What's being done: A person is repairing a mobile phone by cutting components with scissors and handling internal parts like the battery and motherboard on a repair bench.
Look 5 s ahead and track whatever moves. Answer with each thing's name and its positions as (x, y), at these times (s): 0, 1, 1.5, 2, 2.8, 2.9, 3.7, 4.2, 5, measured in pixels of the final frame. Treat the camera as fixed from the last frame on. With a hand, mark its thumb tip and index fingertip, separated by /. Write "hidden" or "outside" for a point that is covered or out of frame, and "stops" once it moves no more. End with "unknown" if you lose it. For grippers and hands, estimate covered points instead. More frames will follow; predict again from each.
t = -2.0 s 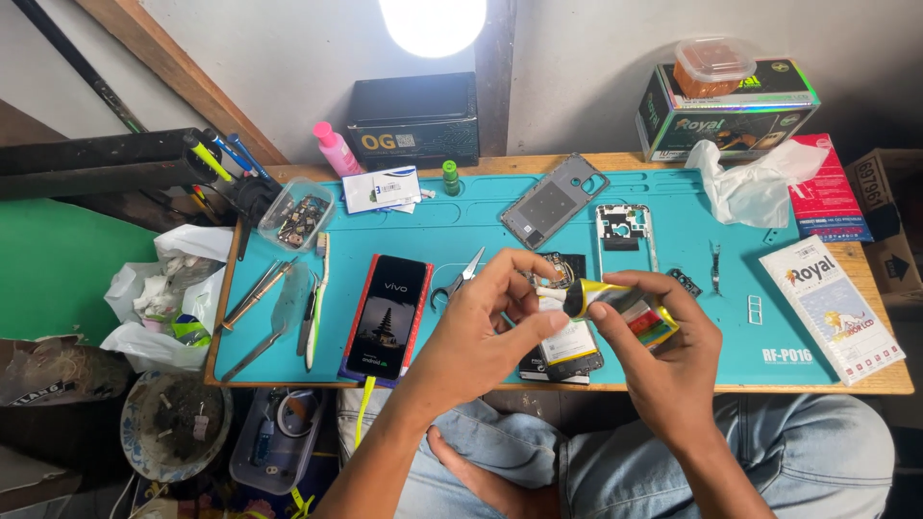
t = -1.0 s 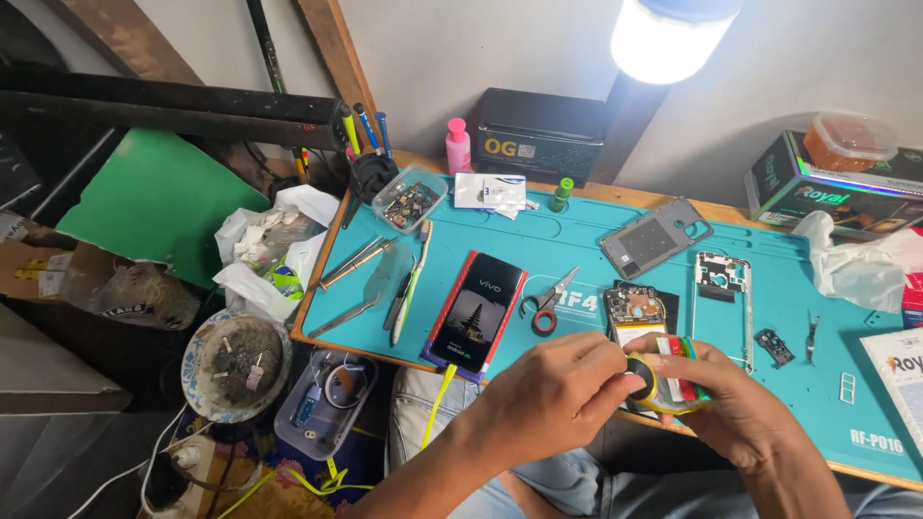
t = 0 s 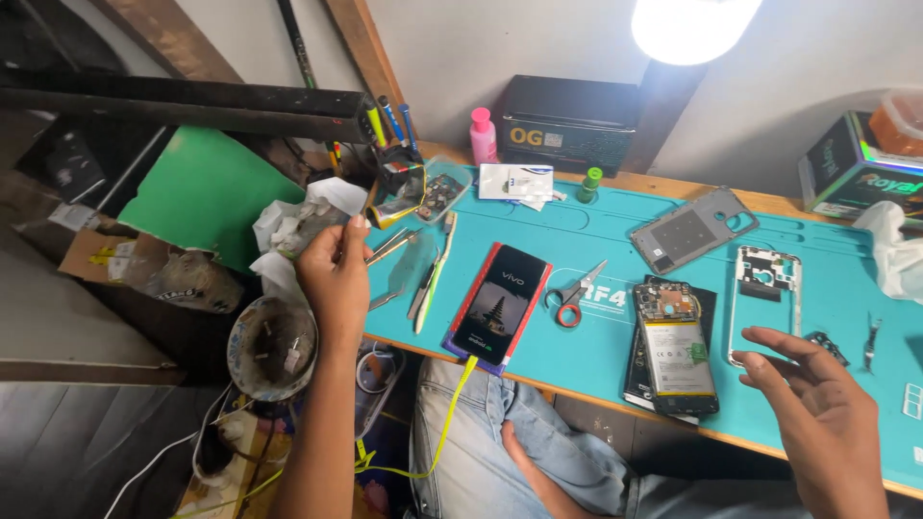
flattened silver and yellow glue tube: (397, 195) (391, 258) stops
opened phone with exposed battery and motherboard: (675, 347) (675, 347) (680, 339) outside outside outside outside (892, 414) (818, 402)
left hand: (355, 219)/(364, 258) (382, 296)/(376, 284) (600, 364)/(604, 359) (715, 401)/(722, 391) (811, 417)/(847, 404) (806, 416)/(842, 402) (815, 402)/(852, 389) (765, 365)/(763, 341) (779, 385)/(782, 360)
right hand: (747, 354)/(748, 336) (675, 376)/(733, 332) (653, 374)/(715, 330) (910, 422)/(907, 378) outside outside outside (907, 383)/(890, 376) (844, 367)/(814, 346)

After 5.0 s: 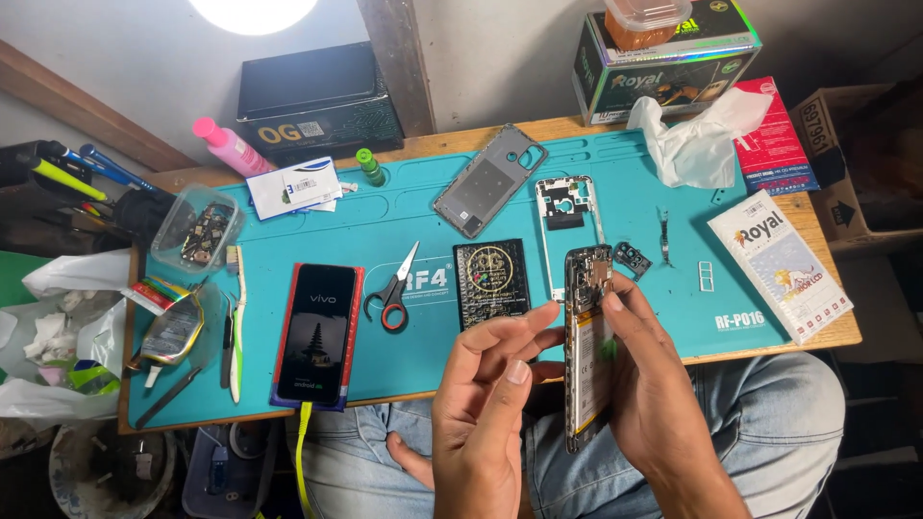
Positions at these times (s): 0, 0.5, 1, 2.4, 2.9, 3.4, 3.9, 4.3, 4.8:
opened phone with exposed battery and motherboard: (587, 346) (590, 343) (594, 313) (589, 301) (589, 300) (591, 303) (576, 331) stops
left hand: (521, 364)/(530, 327) (523, 366)/(528, 328) (519, 337)/(523, 304) (531, 344)/(531, 310) (538, 348)/(538, 317) (544, 355)/(545, 319) (537, 316)/(552, 297) (544, 311)/(555, 311) (545, 312)/(552, 314)
right hand: (608, 295)/(587, 278) (608, 298)/(603, 283) (610, 279)/(609, 254) (605, 270)/(612, 242) (605, 272)/(614, 246) (607, 270)/(607, 248) (582, 275)/(555, 258) (583, 284)/(571, 262) (583, 283)/(572, 262)

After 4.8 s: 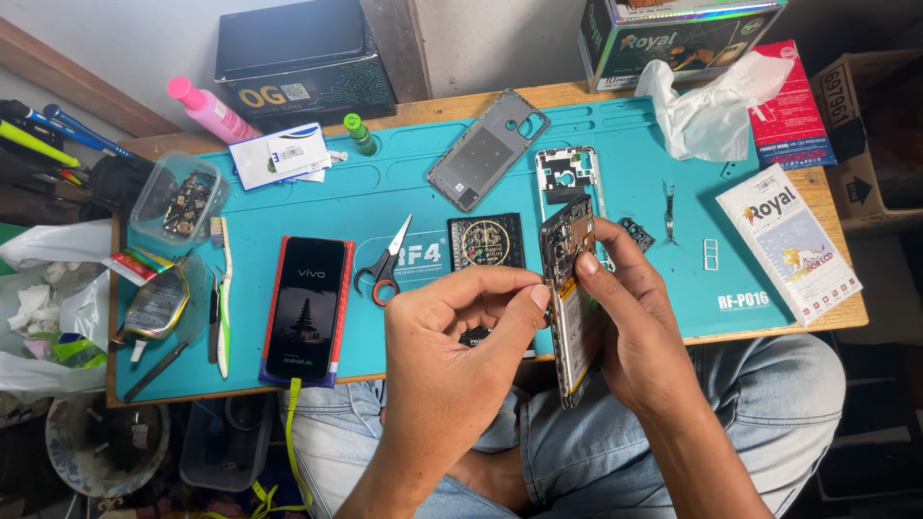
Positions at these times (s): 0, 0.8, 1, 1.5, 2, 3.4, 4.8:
opened phone with exposed battery and motherboard: (571, 303) (571, 303) (572, 304) (572, 305) (572, 306) (574, 318) (812, 255)
left hand: (540, 290)/(548, 291) (540, 291)/(548, 292) (539, 291)/(547, 292) (541, 294)/(548, 295) (537, 293)/(546, 292) (550, 296)/(559, 289) (582, 338)/(629, 325)
right hand: (582, 258)/(571, 236) (583, 258)/(571, 237) (583, 258)/(571, 237) (584, 261)/(573, 237) (584, 261)/(573, 238) (582, 258)/(546, 245) (871, 239)/(858, 213)

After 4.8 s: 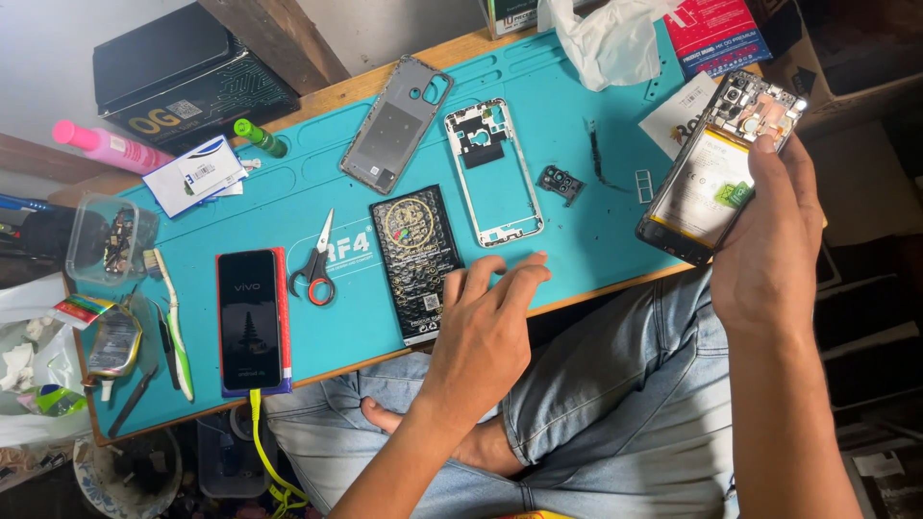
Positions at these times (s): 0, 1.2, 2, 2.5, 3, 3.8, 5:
opened phone with exposed battery and motherboard: (720, 170) (453, 246) (447, 253) (450, 256) (448, 254) (449, 255) (454, 270)
left hand: (501, 304)/(542, 282) (361, 290)/(355, 272) (359, 291)/(356, 279) (358, 293)/(357, 288) (355, 295)/(363, 294) (354, 298)/(361, 287) (391, 271)/(407, 268)
right hand: (766, 142)/(764, 113) (436, 246)/(463, 161) (430, 256)/(458, 163) (430, 257)/(465, 164) (429, 258)/(466, 161) (433, 258)/(460, 164) (437, 248)/(456, 169)

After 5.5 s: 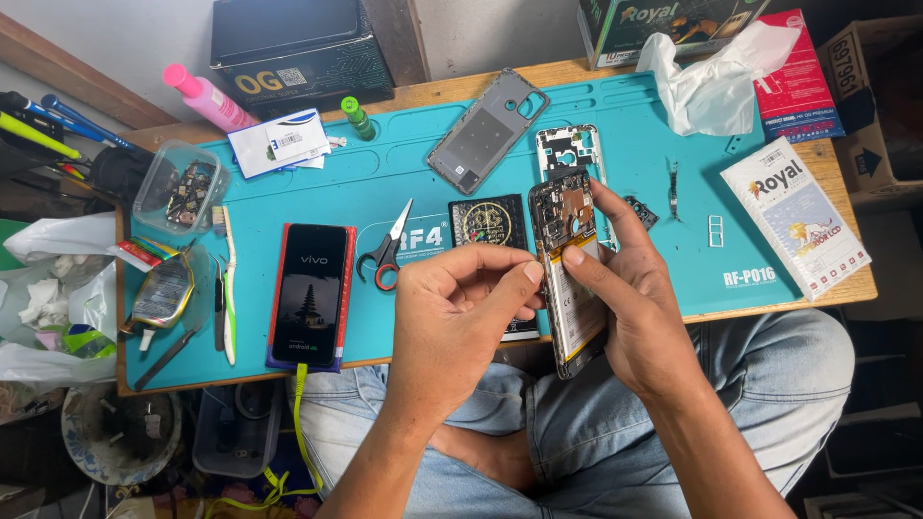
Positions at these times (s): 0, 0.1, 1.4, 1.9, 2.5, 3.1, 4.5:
opened phone with exposed battery and motherboard: (571, 277) (571, 277) (560, 290) (510, 264) (490, 268) (488, 256) (488, 256)
clear plastic tub of small parts: (180, 189) (180, 189) (180, 189) (180, 189) (180, 189) (177, 184) (420, 267)
left hand: (536, 266)/(542, 269) (536, 266)/(542, 269) (532, 275)/(537, 270) (436, 322)/(447, 314) (407, 365)/(413, 352) (161, 236)/(148, 218) (396, 331)/(385, 340)
right hand: (570, 252)/(584, 181) (570, 253)/(583, 181) (558, 255)/(539, 217) (495, 271)/(519, 218) (449, 297)/(496, 221) (455, 302)/(509, 219) (580, 322)/(569, 262)

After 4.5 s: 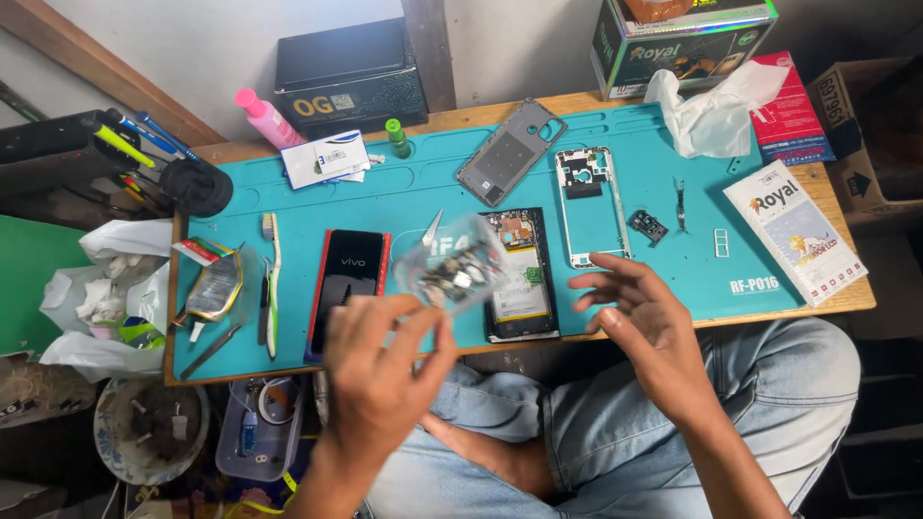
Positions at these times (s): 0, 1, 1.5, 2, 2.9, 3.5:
clear plastic tub of small parts: (454, 267) (592, 283) (588, 256) (579, 263) stops
left hand: (444, 309)/(436, 317) (599, 290)/(599, 274) (609, 282)/(598, 256) (610, 333)/(584, 407) (618, 323)/(567, 261) (636, 319)/(592, 236)
right hand: (603, 308)/(591, 260) (672, 265)/(573, 245) (666, 231)/(570, 216) (659, 237)/(567, 220) (645, 244)/(558, 226) (646, 244)/(554, 224)

